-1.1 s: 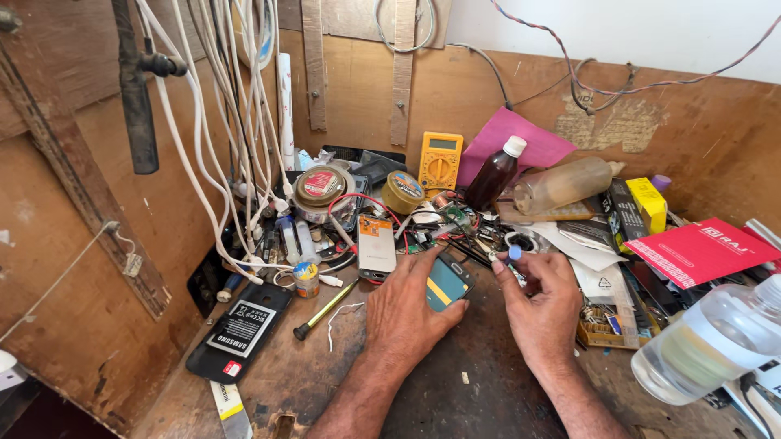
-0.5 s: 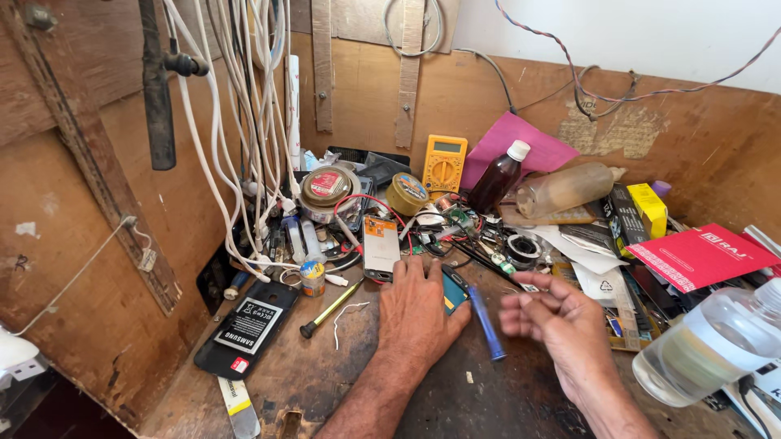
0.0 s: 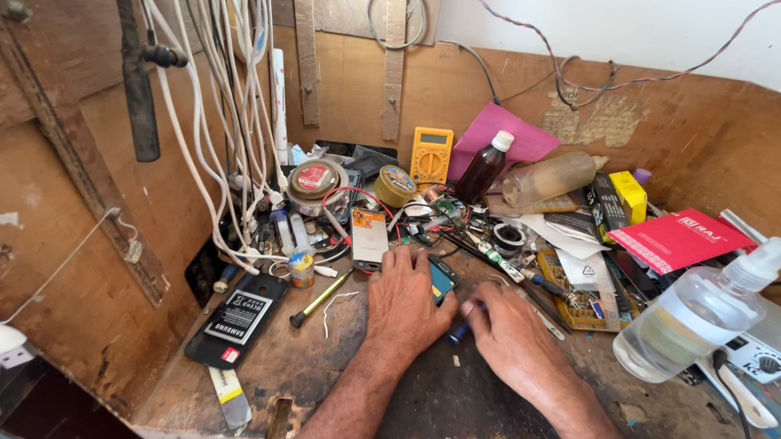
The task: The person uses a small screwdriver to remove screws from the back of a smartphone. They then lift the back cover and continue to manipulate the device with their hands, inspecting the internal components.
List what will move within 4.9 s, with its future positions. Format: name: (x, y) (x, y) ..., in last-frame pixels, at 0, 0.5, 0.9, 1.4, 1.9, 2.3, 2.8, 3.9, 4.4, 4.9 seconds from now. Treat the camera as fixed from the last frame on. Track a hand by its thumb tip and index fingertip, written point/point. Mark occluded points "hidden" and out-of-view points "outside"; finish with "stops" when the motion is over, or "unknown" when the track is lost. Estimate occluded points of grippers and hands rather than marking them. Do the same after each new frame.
small blue screwdriver: (465, 324) (497, 300) (482, 289) (470, 285) (471, 291) (473, 297) (477, 296) (468, 291) (472, 299) (472, 296)
left hand: (451, 296)/(421, 254) (457, 297)/(413, 264) (462, 298)/(415, 260) (462, 302)/(415, 261) (462, 299)/(417, 265) (462, 298)/(421, 273) (462, 298)/(423, 277) (464, 303)/(419, 270) (463, 305)/(425, 282) (464, 306)/(420, 275)
right hand: (467, 307)/(477, 301) (502, 310)/(505, 289) (487, 292)/(481, 281) (480, 288)/(479, 285) (476, 294)/(476, 292) (477, 299)/(474, 292) (479, 299)/(477, 289) (473, 293)/(473, 287) (474, 300)/(475, 300) (476, 301)/(474, 292)

